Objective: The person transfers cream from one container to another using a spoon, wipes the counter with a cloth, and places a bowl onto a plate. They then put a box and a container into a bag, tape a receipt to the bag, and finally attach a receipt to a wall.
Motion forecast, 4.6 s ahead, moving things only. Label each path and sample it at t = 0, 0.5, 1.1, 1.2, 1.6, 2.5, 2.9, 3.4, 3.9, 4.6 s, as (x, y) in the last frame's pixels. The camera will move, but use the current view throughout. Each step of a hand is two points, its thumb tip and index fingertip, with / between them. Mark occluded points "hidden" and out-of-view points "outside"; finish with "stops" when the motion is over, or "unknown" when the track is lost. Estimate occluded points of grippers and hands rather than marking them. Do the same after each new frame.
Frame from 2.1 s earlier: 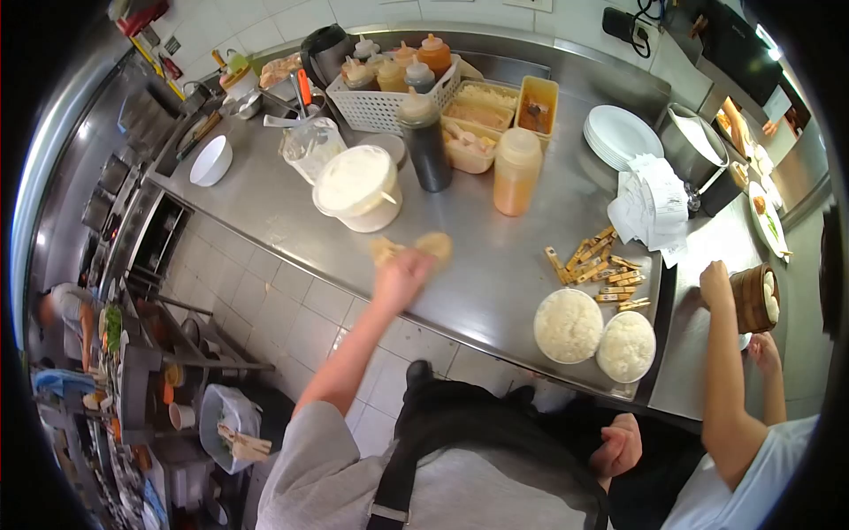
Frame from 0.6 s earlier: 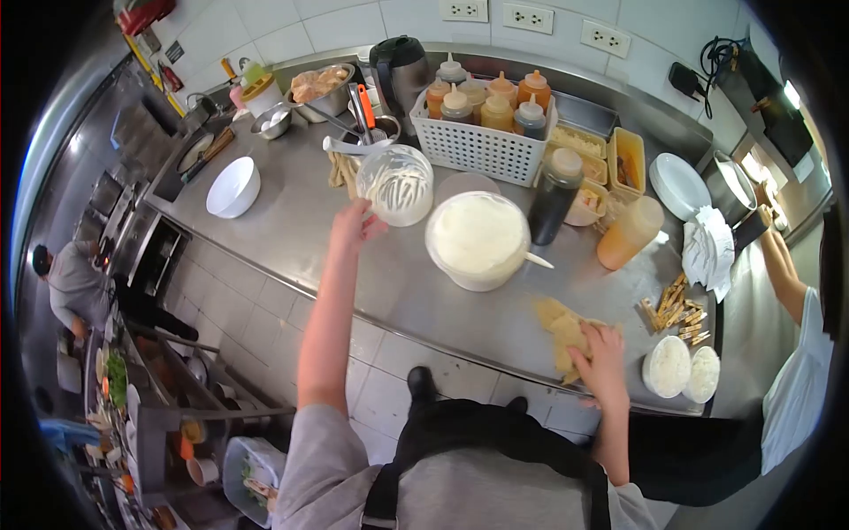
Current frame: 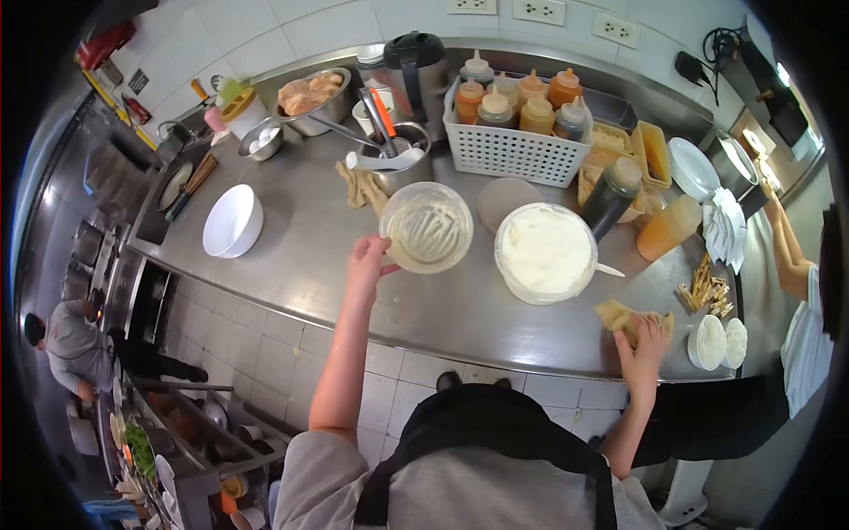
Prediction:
tan cloth: (629, 322) (648, 317) (608, 331) stops
cream-smeared clear lid: (545, 249) (546, 248) (364, 220) (354, 240) (349, 249) (343, 236) (371, 229) (409, 167) (409, 171) (407, 176)
white plastic spoon: (606, 269) (606, 269) (606, 269) (606, 269) (596, 254) (589, 277) (585, 278) (464, 143) (442, 156) (451, 183)
left hand: (388, 236)/(386, 234) (523, 294)/(534, 279) (308, 249)/(325, 222) (298, 266)/(314, 240) (287, 275)/(309, 249) (283, 262)/(306, 236) (306, 249)/(330, 225) (346, 169)/(367, 153) (350, 161)/(364, 158) (353, 160)/(366, 157)
right hand: (622, 331)/(638, 312) (617, 325)/(629, 304) (604, 308)/(615, 288) (619, 286)/(630, 267) (627, 272)/(629, 266) (602, 300)/(602, 291) (603, 305)/(605, 295) (508, 149)/(496, 137) (473, 148)/(463, 149) (486, 162)/(477, 162)

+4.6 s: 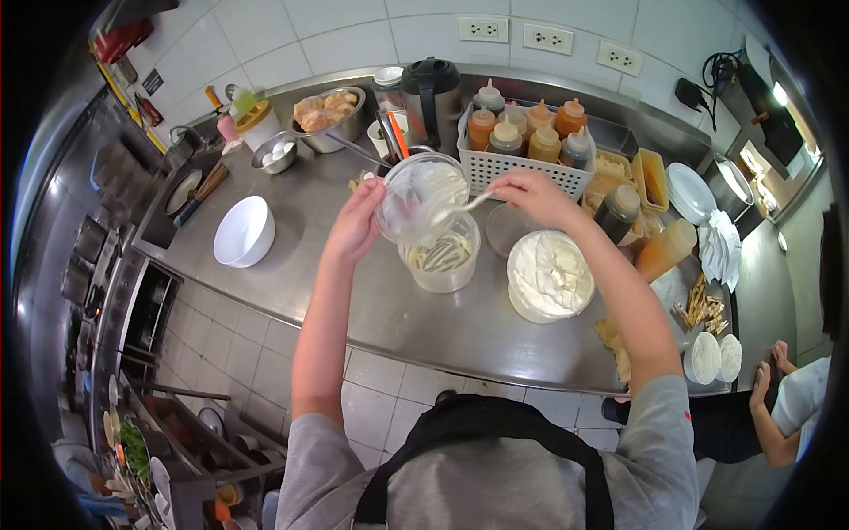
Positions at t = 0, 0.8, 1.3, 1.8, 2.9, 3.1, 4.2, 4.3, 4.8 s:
cream-smeared clear lid: (423, 199) (402, 197) (402, 189) (413, 194) (397, 196) (394, 192) (424, 192) (417, 189) (378, 192)
white plastic spoon: (464, 207) (464, 164) (455, 193) (447, 197) (451, 175) (458, 194) (462, 219) (465, 229) (454, 237)
left hand: (376, 181)/(388, 179) (346, 187)/(360, 184) (348, 192)/(363, 183) (358, 193)/(372, 186) (357, 214)/(364, 205) (357, 213)/(361, 201) (414, 231)/(408, 218) (405, 227)/(398, 214) (347, 216)/(347, 206)
right hand: (499, 189)/(490, 188) (511, 162)/(501, 160) (491, 183)/(482, 183) (487, 183)/(478, 183) (479, 190)/(478, 177) (489, 195)/(487, 192) (488, 212)/(485, 219) (487, 219)/(485, 225) (481, 221)/(476, 221)

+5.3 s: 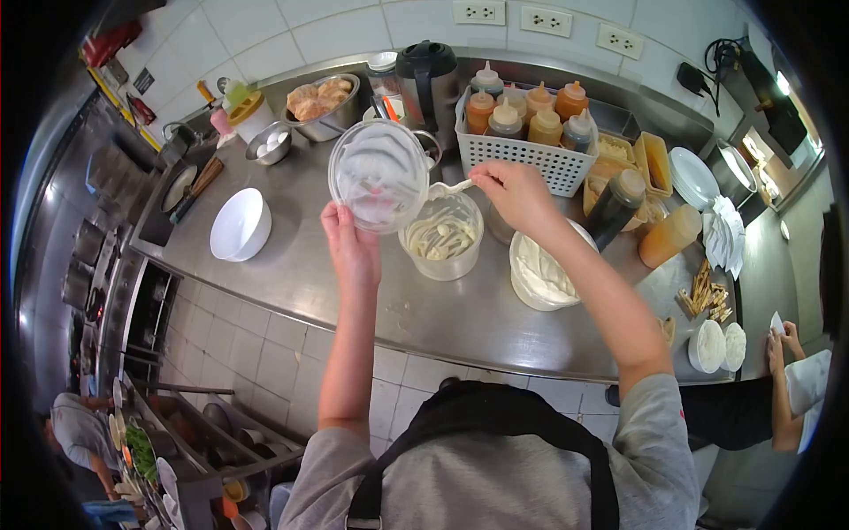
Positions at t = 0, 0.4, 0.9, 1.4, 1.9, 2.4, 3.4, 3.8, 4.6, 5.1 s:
white cream tub: (547, 270) (547, 270) (547, 270) (547, 270) (547, 270) (547, 270) (554, 268) (458, 197) (419, 165) (405, 156)
cream-smeared clear lid: (378, 175) (358, 181) (281, 364) outside hidden hidden hidden hidden hidden hidden
white plastic spoon: (452, 188) (460, 217) (440, 231) (457, 184) (433, 197) (615, 240) (629, 267) (598, 181) (476, 184) (461, 189)
left hand: (340, 204)/(345, 190) (328, 213)/(331, 201) (269, 404)/(267, 386) outside (359, 465)/(366, 465) (482, 344)/(500, 344) (527, 254)/(522, 246) (407, 161)/(433, 157) (393, 137)/(382, 116) (386, 130)/(369, 108)
right hand: (478, 174)/(476, 173) (471, 207)/(468, 204) (449, 215)/(453, 213) (469, 157)/(471, 156) (461, 190)/(460, 177) (640, 279)/(630, 270) (634, 296)/(631, 288) (625, 237)/(618, 226) (501, 196)/(500, 193) (485, 201)/(485, 199)

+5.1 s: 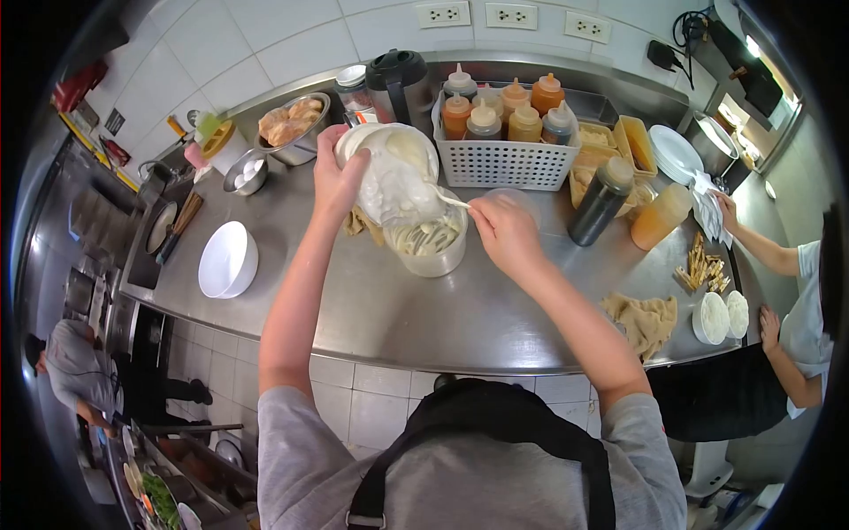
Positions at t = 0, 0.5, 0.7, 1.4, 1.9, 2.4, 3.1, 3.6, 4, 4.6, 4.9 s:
white cream tub: (387, 172) (400, 175) (407, 177) (388, 174) (395, 173) stops
white plastic spoon: (450, 200) (433, 152) (454, 175) (438, 200) (413, 143) (415, 160) (430, 173) (437, 204) (441, 210) (425, 195) (430, 197)
left hand: (364, 148)/(344, 127) (379, 154)/(357, 130) (387, 156)/(365, 132) (366, 156)/(344, 131) (379, 146)/(354, 130) (377, 146)/(350, 130) (381, 157)/(352, 135) (377, 165)/(347, 141) (373, 173)/(346, 141) (374, 177)/(353, 141) (380, 177)/(358, 142)
right hand: (476, 210)/(475, 207) (474, 179)/(464, 164) (479, 187)/(477, 181) (467, 212)/(463, 203) (456, 164)/(442, 145) (446, 177)/(432, 163) (450, 181)/(446, 179) (459, 204)/(455, 199) (469, 205)/(467, 205) (441, 197)/(438, 197) (437, 178)/(432, 174)

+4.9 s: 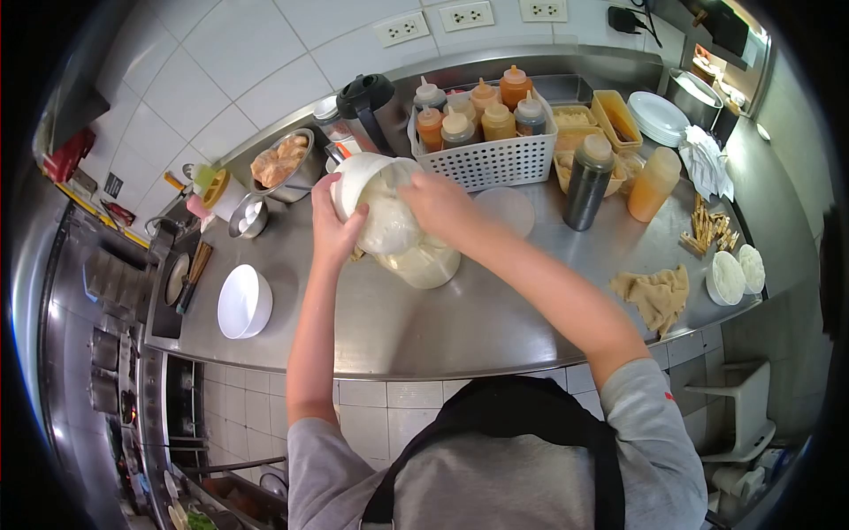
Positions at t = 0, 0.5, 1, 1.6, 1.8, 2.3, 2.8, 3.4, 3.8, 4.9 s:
white plastic spoon: (415, 213) (424, 213) (432, 214) (430, 207) (412, 207) (397, 157) (367, 211) (369, 177) (367, 188) (363, 219)
left hand: (363, 203)/(337, 174) (374, 205)/(347, 172) (370, 206)/(342, 174) (363, 213)/(331, 182) (354, 209)/(322, 183) (346, 198)/(320, 184) (341, 205)/(324, 188) (328, 191)/(330, 178) (337, 186)/(332, 177) (333, 197)/(310, 182)
right hand: (415, 194)/(410, 191) (438, 198)/(436, 198) (448, 211)/(446, 213) (454, 206)/(449, 200) (444, 211)/(440, 206) (420, 154)/(420, 155) (389, 206)/(389, 207) (385, 167)/(385, 164) (391, 168)/(390, 165) (408, 238)/(394, 229)

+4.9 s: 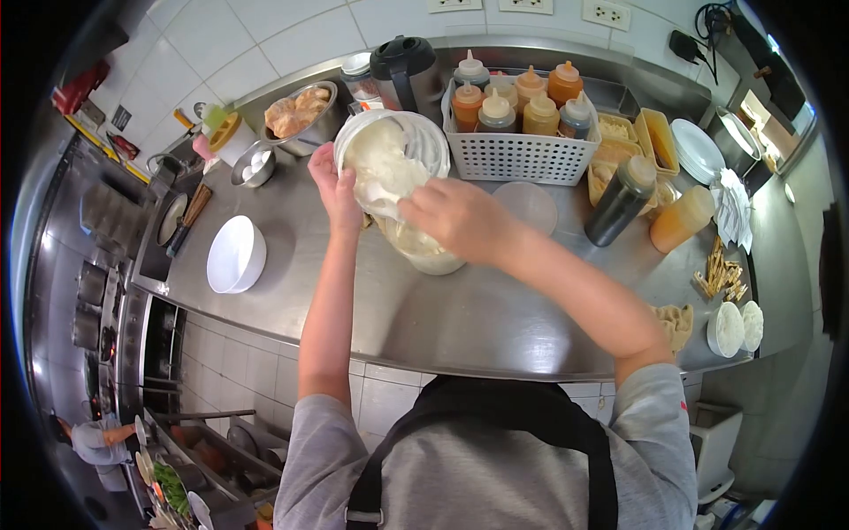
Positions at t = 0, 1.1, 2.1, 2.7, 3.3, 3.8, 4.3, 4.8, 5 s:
white cream tub: (390, 160) (399, 152) (393, 152) (389, 155) (399, 162) (395, 167) (384, 169) (370, 170) (366, 167)
white plastic spoon: (382, 195) (387, 190) hidden hidden (445, 182) (455, 181) (463, 172) (448, 163) (445, 193)
left hand: (351, 164)/(327, 142) (366, 167)/(334, 138) (365, 161)/(329, 130) (367, 168)/(328, 138) (388, 191)/(345, 155) (389, 200)/(343, 163) (380, 197)/(329, 170) (364, 196)/(306, 176) (364, 192)/(305, 174)
right hand: (429, 225)/(416, 213) (408, 201)/(405, 193) (431, 166)/(432, 169) (443, 157)/(439, 155) (467, 175)/(465, 173) (486, 180)/(480, 177) (497, 186)/(494, 183) (481, 182)/(479, 179) (461, 212)/(458, 205)

